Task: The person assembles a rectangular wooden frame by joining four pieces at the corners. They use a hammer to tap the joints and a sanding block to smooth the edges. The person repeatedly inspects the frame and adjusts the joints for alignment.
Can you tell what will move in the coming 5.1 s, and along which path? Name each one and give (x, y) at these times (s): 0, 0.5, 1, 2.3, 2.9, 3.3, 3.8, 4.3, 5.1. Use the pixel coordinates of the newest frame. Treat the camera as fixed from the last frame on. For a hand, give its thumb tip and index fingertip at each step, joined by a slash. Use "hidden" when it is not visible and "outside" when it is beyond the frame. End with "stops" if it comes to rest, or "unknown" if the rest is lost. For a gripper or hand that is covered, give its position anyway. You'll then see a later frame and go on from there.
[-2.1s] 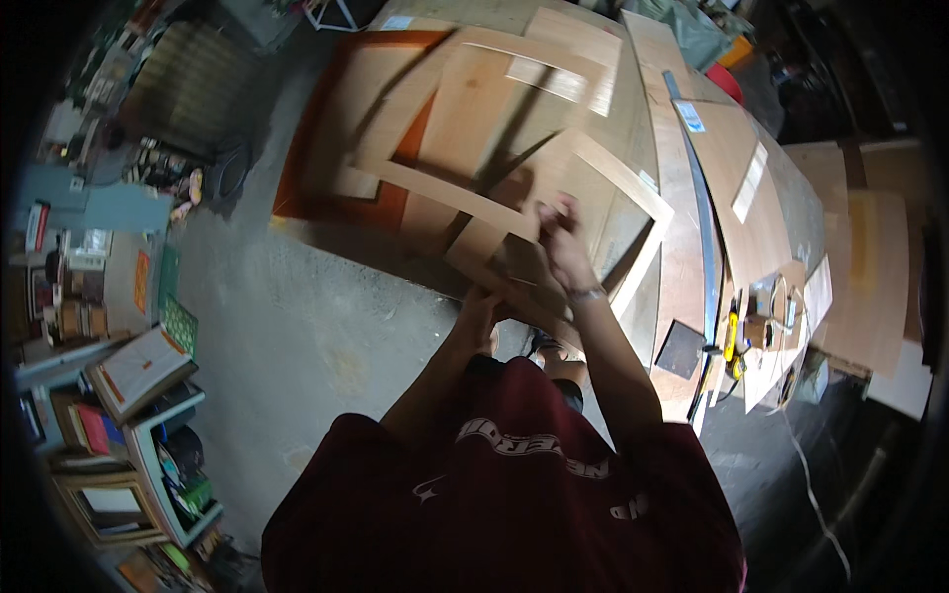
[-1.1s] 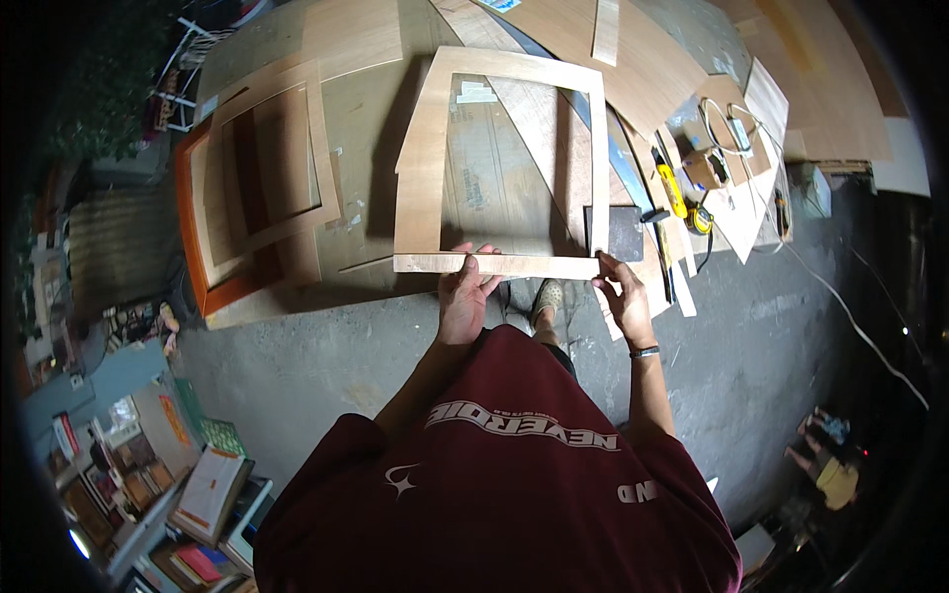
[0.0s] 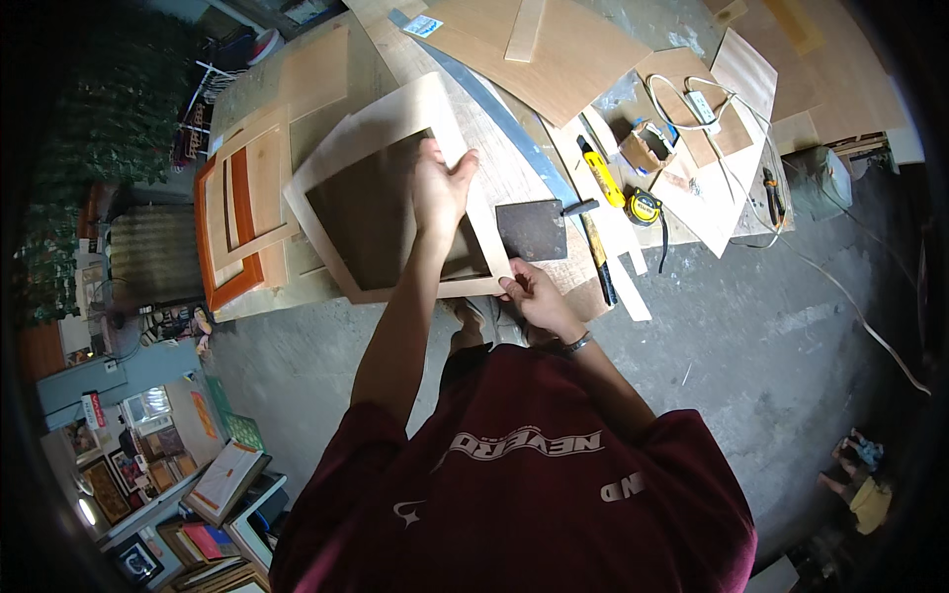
light plywood frame with narrow edge strip: (397, 200) (424, 182) (418, 186) (431, 239) (435, 231) (440, 218) (444, 219) (441, 215) (443, 181)
dark square block: (531, 230) (532, 230) (503, 240) (502, 252) (507, 242) stops
left hand: (475, 152)/(454, 152) (508, 162)/(494, 152) (505, 156)/(482, 139) (482, 258)/(485, 239) (483, 256)/(488, 238) (486, 257)/(489, 240) (484, 258)/(487, 240) (486, 259)/(483, 248) (480, 264)/(481, 254)
right hand: (500, 278)/(497, 276) (544, 248)/(570, 228) (512, 267)/(531, 242) (511, 237)/(512, 222) (505, 270)/(507, 254) (491, 281)/(499, 257) (487, 287)/(499, 256) (487, 287)/(500, 257) (696, 163)/(694, 161)

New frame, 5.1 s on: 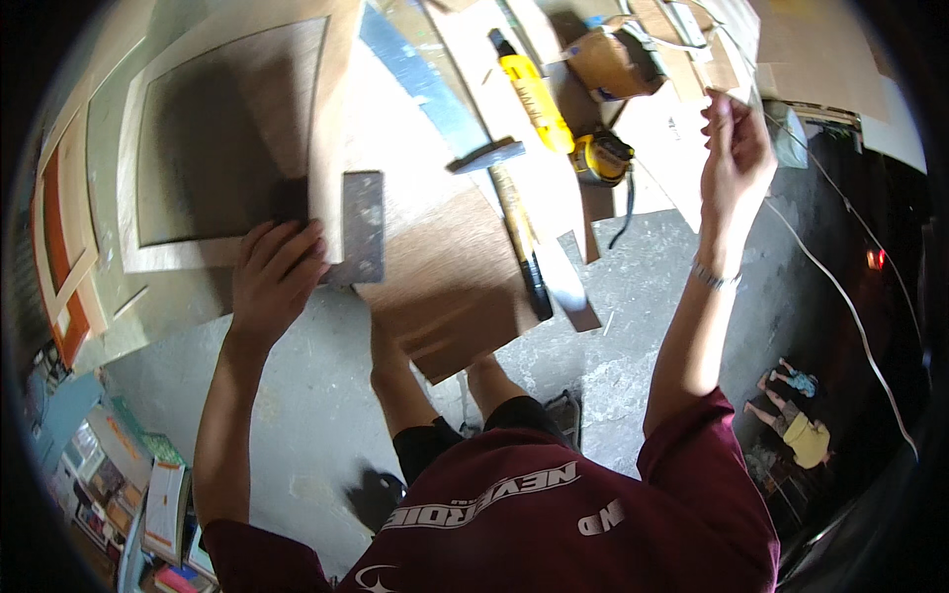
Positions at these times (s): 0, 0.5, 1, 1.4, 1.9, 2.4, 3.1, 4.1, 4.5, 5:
light plywood frame with narrow edge strip: (237, 136) (259, 115) (242, 120) (236, 114) (239, 114) (240, 117) (250, 132) (216, 228) stops
hammer with black grip: (513, 215) (513, 215) (513, 215) (513, 215) (513, 215) (513, 215) (513, 215) (529, 197) (544, 193) (465, 234)
small metal nail: hidden hidden hidden (678, 141) (673, 140) (686, 164) (527, 307) (330, 255) (338, 243) (338, 246)
left hand: (321, 264)/(318, 251) (308, 268)/(302, 253) (275, 277)/(277, 254) (272, 283)/(274, 253) (270, 283)/(274, 254) (280, 278)/(280, 254) (472, 340)/(456, 319) (326, 252)/(325, 250) (336, 243)/(332, 243) (341, 244)/(333, 246)
right hand: (717, 102)/(705, 96) (693, 171)/(694, 168) (696, 157)/(699, 153) (685, 147)/(688, 138) (682, 146)/(683, 143) (692, 163)/(694, 162) (537, 300)/(537, 288) (530, 239)/(555, 217) (554, 231)/(568, 216) (481, 288)/(484, 268)

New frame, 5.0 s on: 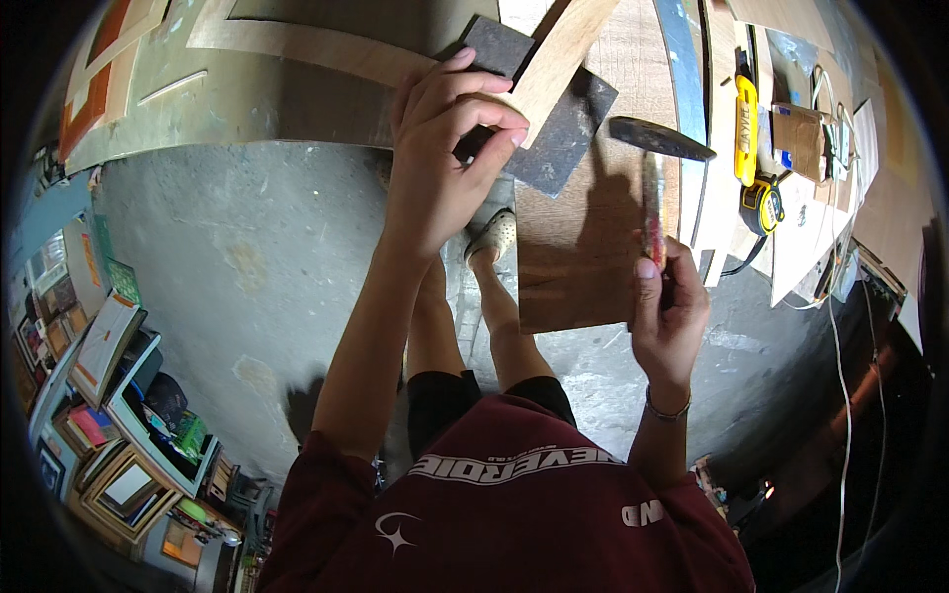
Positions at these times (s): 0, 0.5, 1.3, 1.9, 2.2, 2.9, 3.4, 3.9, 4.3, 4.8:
light plywood frame with narrow edge strip: (393, 24) (397, 42) (393, 50) (390, 46) (393, 51) (399, 40) (419, 25) (417, 33) (404, 44) (523, 105)
hammer with black grip: (654, 200) (606, 179) (612, 180) (648, 171) (624, 155) (619, 166) (558, 208) (539, 217) (579, 219) (619, 194)
left hand: (517, 131)/(512, 128) (517, 130)/(518, 127) (520, 129)/(519, 128) (510, 131)/(510, 125) (488, 133)/(497, 124) (484, 140)/(503, 126) (484, 134)/(488, 128) (487, 132)/(489, 129) (494, 137)/(502, 126) (510, 137)/(506, 132)
right hand: (641, 259)/(644, 241) (616, 243)/(628, 213) (620, 245)/(630, 212) (634, 245)/(646, 220) (583, 188)/(595, 182) (567, 183)/(579, 181) (516, 267)/(519, 250) (494, 273)/(494, 253) (543, 278)/(548, 251) (609, 273)/(614, 235)

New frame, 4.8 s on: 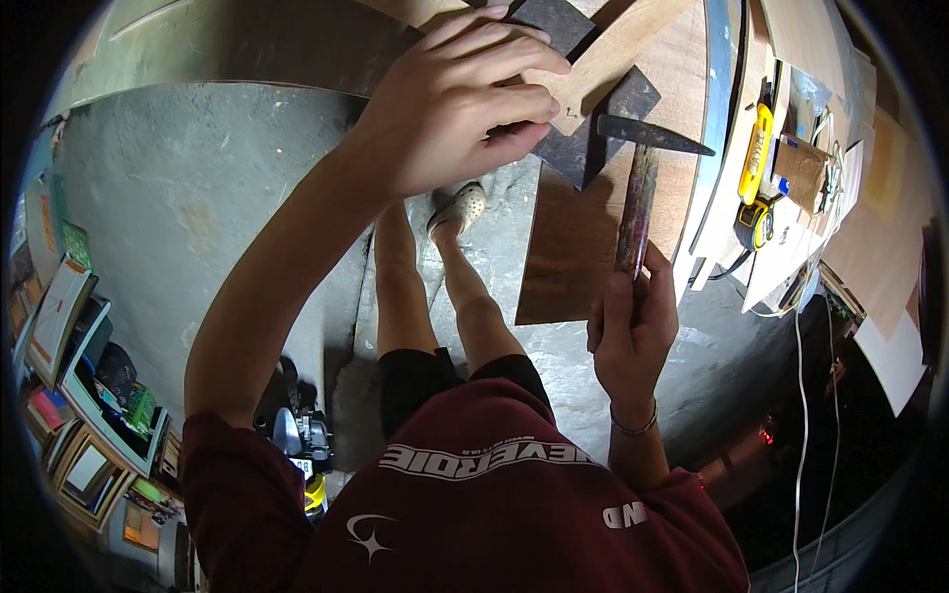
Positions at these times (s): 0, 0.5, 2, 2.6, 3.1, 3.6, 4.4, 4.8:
light plywood frame with narrow edge strip: (571, 89) (583, 91) (593, 73) (591, 70) (596, 74) (594, 70) (594, 79) (597, 71)
hammer with black grip: (641, 197) (642, 199) (641, 185) (653, 179) (721, 191) (700, 188) (726, 234) (700, 226)
left hand: (545, 119)/(542, 112) (555, 123)/(547, 111) (575, 119)/(551, 120) (558, 120)/(547, 111) (544, 121)/(545, 110) (544, 126)/(550, 111) (538, 128)/(531, 120) (538, 117)/(535, 113)
right hand: (619, 274)/(626, 235) (613, 269)/(625, 233) (640, 266)/(656, 225) (651, 261)/(663, 222) (665, 261)/(683, 220) (640, 265)/(661, 228) (642, 289)/(671, 245) (631, 272)/(657, 228)

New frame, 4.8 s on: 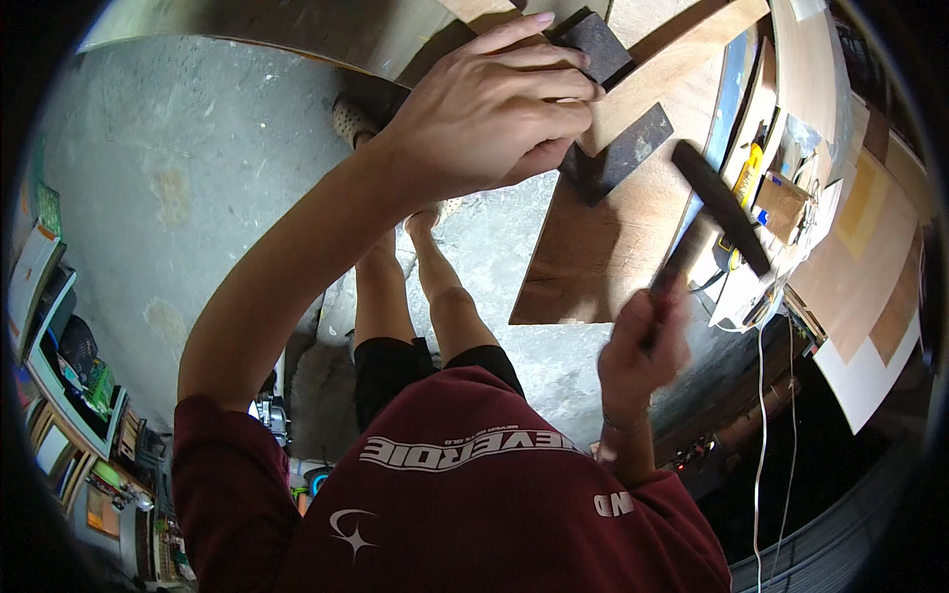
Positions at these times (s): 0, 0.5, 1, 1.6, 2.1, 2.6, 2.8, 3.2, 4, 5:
light plywood frame with narrow edge strip: (626, 101) (618, 103) outside outside (526, 14) (524, 16) (523, 16) (522, 17) hidden hidden
hammer with black grip: (691, 249) (691, 233) (676, 223) (620, 225) (662, 231) (621, 226) (734, 292) (624, 233) (673, 225) (673, 225)
left hand: (563, 132)/(561, 128) (556, 129)/(562, 117) (557, 124)/(599, 86) (556, 148)/(562, 133) (567, 155)/(568, 143) (565, 153)/(566, 142) (568, 155)/(566, 143) (563, 153)/(561, 146) (766, 214)/(823, 155) unknown
right hand: (624, 283)/(652, 246) (642, 282)/(670, 247) (657, 267)/(682, 249) (617, 279)/(629, 268) (642, 284)/(642, 279) (628, 280)/(630, 283) (652, 299)/(648, 298) (610, 276)/(615, 277) (694, 265)/(696, 246) unknown

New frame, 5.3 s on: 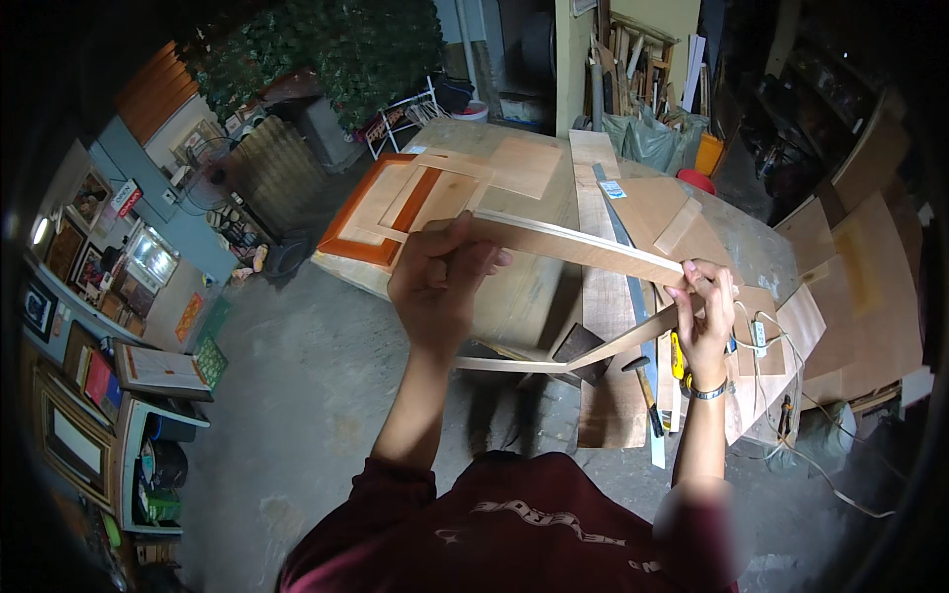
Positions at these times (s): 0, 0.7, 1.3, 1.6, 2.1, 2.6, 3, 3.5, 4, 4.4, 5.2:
light plywood frame with narrow edge strip: (549, 296) (470, 308) (492, 287) (496, 288) (468, 266) (505, 195) (516, 186) (477, 225) (471, 278) (533, 316) (544, 341)
dark square block: (584, 351) (584, 351) (584, 351) (584, 351) (584, 351) (584, 351) (584, 351) (584, 351) (582, 351) (591, 324) (617, 278)
left hand: (481, 247)/(463, 229) (538, 259)/(535, 228) (554, 172)/(564, 168) (565, 184)/(574, 182) (585, 202)/(592, 199) (556, 201)/(524, 126) (471, 189)/(477, 166) (408, 189)/(411, 176) (480, 205)/(474, 209) (548, 255)/(538, 262) (588, 321)/(590, 317)
right hand: (669, 288)/(687, 266) (585, 363)/(588, 351) (564, 296)/(539, 285) (566, 305)/(544, 295) (560, 318)/(533, 312) (468, 287)/(489, 269) (427, 302)/(458, 277) (603, 341)/(606, 337) (572, 381)/(594, 331) (581, 348)/(608, 313) (681, 356)/(687, 354)

